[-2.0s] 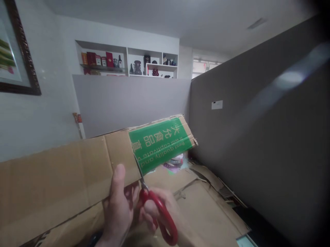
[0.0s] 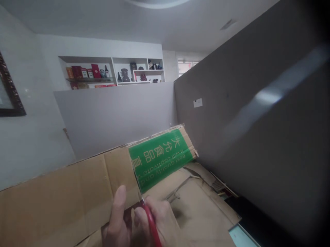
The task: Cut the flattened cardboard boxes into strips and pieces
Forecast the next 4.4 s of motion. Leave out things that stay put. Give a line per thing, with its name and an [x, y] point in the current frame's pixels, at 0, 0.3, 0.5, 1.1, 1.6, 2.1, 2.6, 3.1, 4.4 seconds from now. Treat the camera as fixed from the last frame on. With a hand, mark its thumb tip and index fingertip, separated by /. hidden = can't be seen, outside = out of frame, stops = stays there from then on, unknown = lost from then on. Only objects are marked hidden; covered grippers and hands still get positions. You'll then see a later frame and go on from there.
red-handled scissors: [147, 211] [161, 196] [171, 182] [157, 210] [146, 234] [141, 244] outside outside hidden
long plain brown cardboard strip: [67, 202] [87, 199] [88, 204] [92, 222] stops
green cardboard strip printed 1x420: [136, 166] [141, 159] [142, 157] [120, 194] outside outside outside outside outside
left hand: [124, 187]/[127, 197] [134, 185]/[136, 196] unknown
right hand: [132, 209]/[141, 223] [151, 186]/[156, 202] [164, 173]/[169, 188] [145, 204]/[157, 217] [132, 242]/[149, 246] outside outside outside unknown

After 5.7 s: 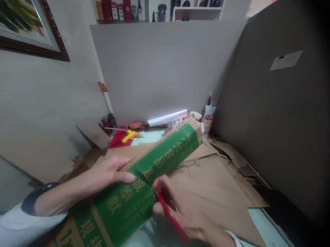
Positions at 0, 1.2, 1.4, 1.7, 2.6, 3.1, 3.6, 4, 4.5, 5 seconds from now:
red-handled scissors: [161, 199] [168, 194] [169, 193] [170, 193] [170, 193] [168, 195] [218, 147] [226, 161] stops
green cardboard strip printed 1x420: [103, 214] [121, 207] [123, 208] [123, 207] [126, 208] [134, 205] [134, 164] [146, 169] [152, 176] [137, 157]
short green printed cardboard piece: hidden hidden hidden hidden hidden [189, 155] [189, 155] [184, 152] [182, 148] [154, 155]
left hand: [140, 179]/[141, 179] [152, 181]/[149, 182] [155, 182]/[150, 183] [154, 182]/[150, 182] [155, 181]/[150, 182] [157, 188]/[150, 191] [150, 133]/[151, 136] [143, 141]/[143, 136] [143, 149]/[142, 142] [135, 139]/[130, 130]
right hand: [150, 209]/[155, 196] [149, 195]/[158, 198] [153, 192]/[161, 198] [152, 190]/[160, 197] [150, 189]/[154, 192] [144, 193]/[157, 198] [214, 157]/[211, 154] [196, 170]/[191, 156] [207, 163]/[200, 158] [171, 165]/[170, 159]

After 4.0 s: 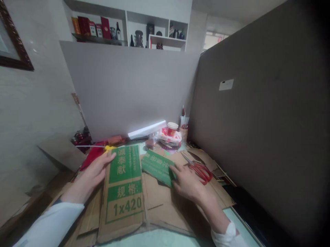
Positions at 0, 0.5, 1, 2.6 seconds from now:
green cardboard strip printed 1x420: [124, 191] [131, 197] [113, 178] [130, 232]
short green printed cardboard piece: [159, 167] [158, 162] [126, 178] [130, 184]
left hand: [120, 159]/[121, 153] [121, 167]/[120, 159] [110, 157]/[105, 148] [113, 159]/[112, 156]
right hand: [175, 181]/[171, 167] [184, 173]/[179, 168] [148, 182]/[149, 174] [147, 186]/[143, 179]

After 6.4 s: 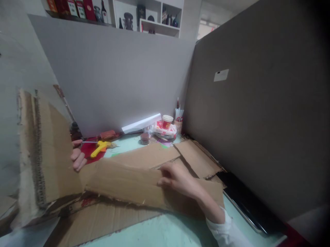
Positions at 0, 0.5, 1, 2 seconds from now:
long plain brown cardboard strip: [144, 187] [172, 162] [140, 173] [117, 182]
green cardboard strip printed 1x420: hidden [107, 157] [107, 164] [130, 146]
right hand: [159, 183]/[164, 180] [179, 150]/[178, 155] [155, 169]/[152, 165] [137, 188]/[136, 182]

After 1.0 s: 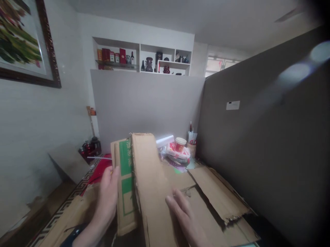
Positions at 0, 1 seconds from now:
long plain brown cardboard strip: [155, 199] [135, 204]
green cardboard strip printed 1x420: [125, 184] [147, 168]
right hand: [170, 196]/[166, 191] [151, 216]/[149, 209]

